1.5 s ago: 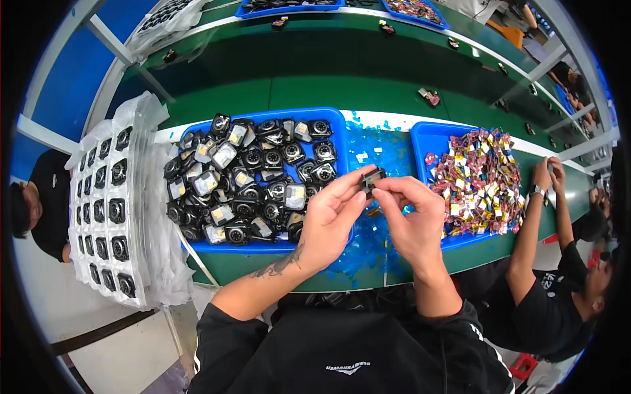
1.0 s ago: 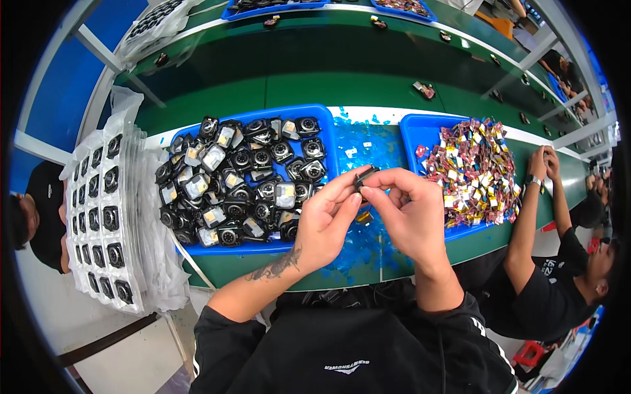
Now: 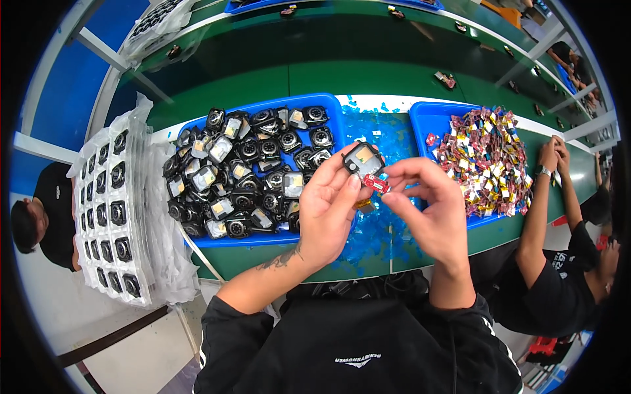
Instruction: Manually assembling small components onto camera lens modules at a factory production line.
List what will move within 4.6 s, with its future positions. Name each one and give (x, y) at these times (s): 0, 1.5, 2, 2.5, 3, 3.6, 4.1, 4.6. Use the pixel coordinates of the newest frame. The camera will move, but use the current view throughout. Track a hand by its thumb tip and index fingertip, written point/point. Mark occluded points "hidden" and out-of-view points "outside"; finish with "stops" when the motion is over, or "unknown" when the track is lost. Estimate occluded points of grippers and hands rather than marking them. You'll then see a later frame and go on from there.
black camera lens module: (364, 161) (356, 160) (392, 83) (472, 87) stops
red circuit board with battery: (376, 184) (351, 162) (385, 78) (469, 83) stops
black camera lens module: hidden hidden hidden (341, 173) (340, 167) (360, 185) (347, 171) (342, 172)
red circuit board with battery: hidden hidden hidden hidden (475, 147) (383, 199) (374, 177) (386, 202)
left hand: (356, 177)/(356, 145) (347, 174)/(342, 137) (273, 136)/(272, 136) (339, 167)/(348, 158) (344, 171)/(341, 145) (380, 211)/(382, 200) (370, 189)/(373, 180) (350, 178)/(342, 140)
right hand: (386, 194)/(390, 173) (376, 168)/(380, 133) (390, 82)/(402, 68) (407, 151)/(409, 146) (479, 149)/(477, 144) (385, 195)/(391, 187) (390, 194)/(400, 193) (404, 191)/(404, 189)

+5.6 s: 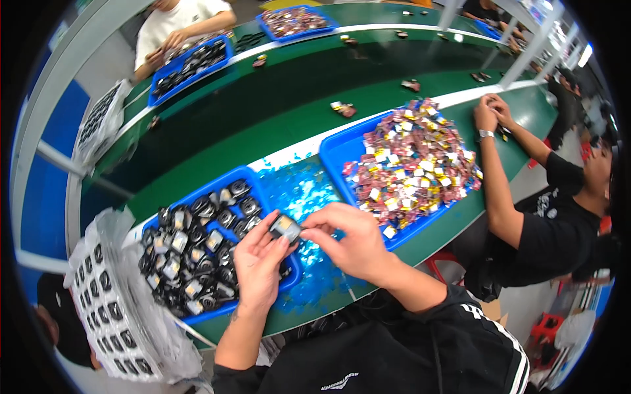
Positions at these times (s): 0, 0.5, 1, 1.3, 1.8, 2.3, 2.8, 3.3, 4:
black camera lens module: (286, 229) (293, 226) (297, 230) (291, 225) (291, 232) (295, 233) (296, 227) (296, 224) (285, 125)
red circuit board with battery: (303, 234) (301, 245) (305, 253) (302, 247) (308, 247) (312, 235) (308, 235) (305, 234) (280, 125)
left hand: (285, 238)/(276, 211) (303, 243)/(296, 209) (306, 246)/(301, 213) (296, 236)/(291, 206) (302, 246)/(304, 232) (308, 246)/(307, 223) (305, 246)/(306, 215) (305, 245)/(306, 219) (223, 234)/(215, 218)
right hand: (307, 235)/(309, 227) (310, 236)/(309, 227) (307, 236)/(316, 232) (314, 228)/(324, 212) (324, 241)/(325, 236) (319, 234)/(328, 223) (320, 235)/(330, 227) (319, 227)/(329, 209) (287, 130)/(294, 109)

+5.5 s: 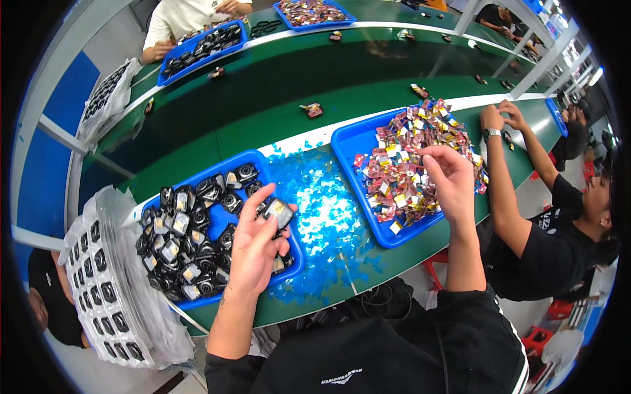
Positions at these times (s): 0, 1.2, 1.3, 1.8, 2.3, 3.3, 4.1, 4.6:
black camera lens module: (278, 213) (285, 230) (283, 218) (291, 215) (294, 217) (289, 221) (297, 221) (302, 219)
red circuit board with battery: (418, 154) (308, 237) (321, 222) (299, 235) (303, 236) (304, 237) (308, 227) (309, 224)
left hand: (273, 216)/(279, 194) (307, 234)/(310, 218) (297, 227)/(295, 197) (300, 233)/(292, 192) (304, 235)/(296, 194) (305, 240)/(308, 219) (307, 235)/(311, 210) (308, 235)/(310, 210)
right hand: (421, 162)/(419, 160) (328, 226)/(326, 214) (333, 220)/(333, 209) (308, 224)/(304, 215) (310, 224)/(309, 217) (328, 237)/(321, 225) (319, 226)/(326, 210) (317, 227)/(325, 207)

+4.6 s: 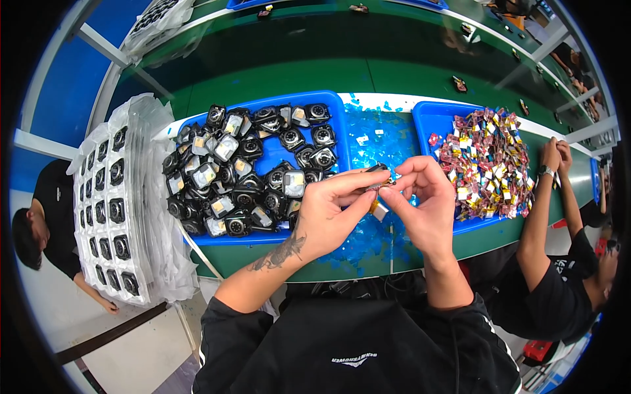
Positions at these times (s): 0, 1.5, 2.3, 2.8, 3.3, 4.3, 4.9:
black camera lens module: (379, 178) (445, 86) stops
red circuit board with battery: (385, 185) (439, 83) stops
black camera lens module: hidden (365, 161) (368, 168) (345, 165) (357, 159) (356, 179) (355, 166)
red circuit board with battery: hidden hidden hidden (493, 167) (499, 160) (378, 188) (396, 183)
left hand: (372, 198)/(381, 172) (343, 176)/(354, 159) (361, 176)/(361, 152) (341, 167)/(349, 150) (353, 180)/(360, 171) (379, 200)/(377, 196) (356, 177)/(368, 149)
right hand: (381, 192)/(396, 173) (360, 162)/(352, 165) (490, 177)/(494, 176) (502, 166)/(502, 159) (499, 163)/(501, 161) (400, 204)/(403, 198) (404, 186)/(404, 176)

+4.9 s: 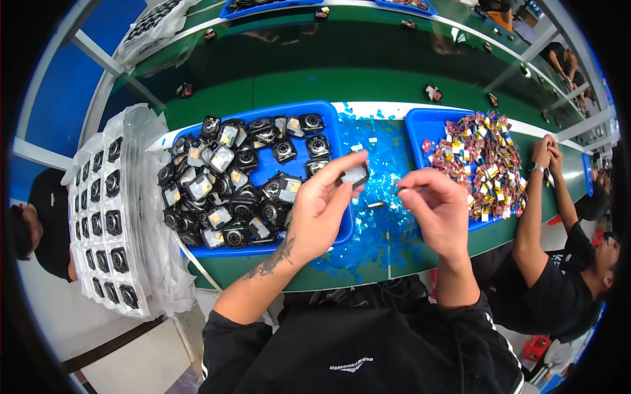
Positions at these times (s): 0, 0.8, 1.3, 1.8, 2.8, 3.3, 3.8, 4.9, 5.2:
black camera lens module: (353, 175) (368, 175) (365, 170) (366, 186) (372, 122) (379, 87) (418, 88) stops
red circuit board with battery: (393, 190) (374, 201) (376, 193) (383, 201) (371, 132) (374, 85) (413, 85) stops
black camera lens module: hidden hidden hidden hidden hidden hidden hidden (357, 208) (370, 201)
left hand: (353, 185)/(364, 158) (365, 200)/(367, 160) (358, 189)/(357, 150) (365, 207)/(375, 192) (323, 166)/(324, 134) (291, 166)/(291, 143) (278, 149)/(283, 135) (361, 199)/(363, 178) (368, 198)/(373, 180)
right hand: (400, 193)/(400, 183) (374, 187)/(376, 181) (384, 199)/(386, 181) (390, 201)/(393, 195) (381, 132)/(387, 111) (383, 90)/(396, 83) (364, 178)/(368, 160) (433, 199)/(433, 184) (472, 191)/(475, 189)

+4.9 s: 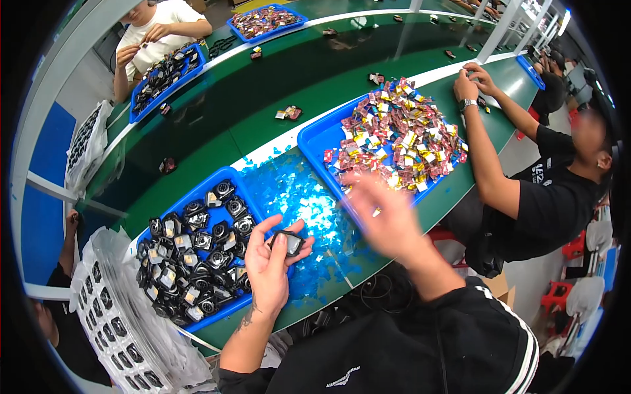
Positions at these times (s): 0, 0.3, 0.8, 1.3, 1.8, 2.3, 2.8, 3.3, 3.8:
black camera lens module: (287, 243) (294, 233) (268, 232) (284, 233) (272, 234) (276, 227) (280, 216) (283, 218) (286, 218)
red circuit board with battery: hidden hidden (413, 144) (311, 232) (299, 229) (307, 225) (291, 236) (294, 240) (297, 241)
left hand: (284, 235)/(282, 216) (288, 232)/(290, 213) (281, 238)/(271, 213) (315, 247)/(311, 238) (299, 240)/(296, 235) (294, 236)/(296, 223) (285, 236)/(270, 202) (288, 236)/(275, 202) (289, 238)/(277, 203)
right hand: (352, 203)/(346, 190) (403, 169)/(405, 166) (412, 149)/(415, 149) (315, 230)/(313, 224) (307, 235)/(307, 227) (309, 231)/(302, 225) (290, 229)/(286, 220) (292, 227)/(289, 219) (295, 228)/(295, 223)

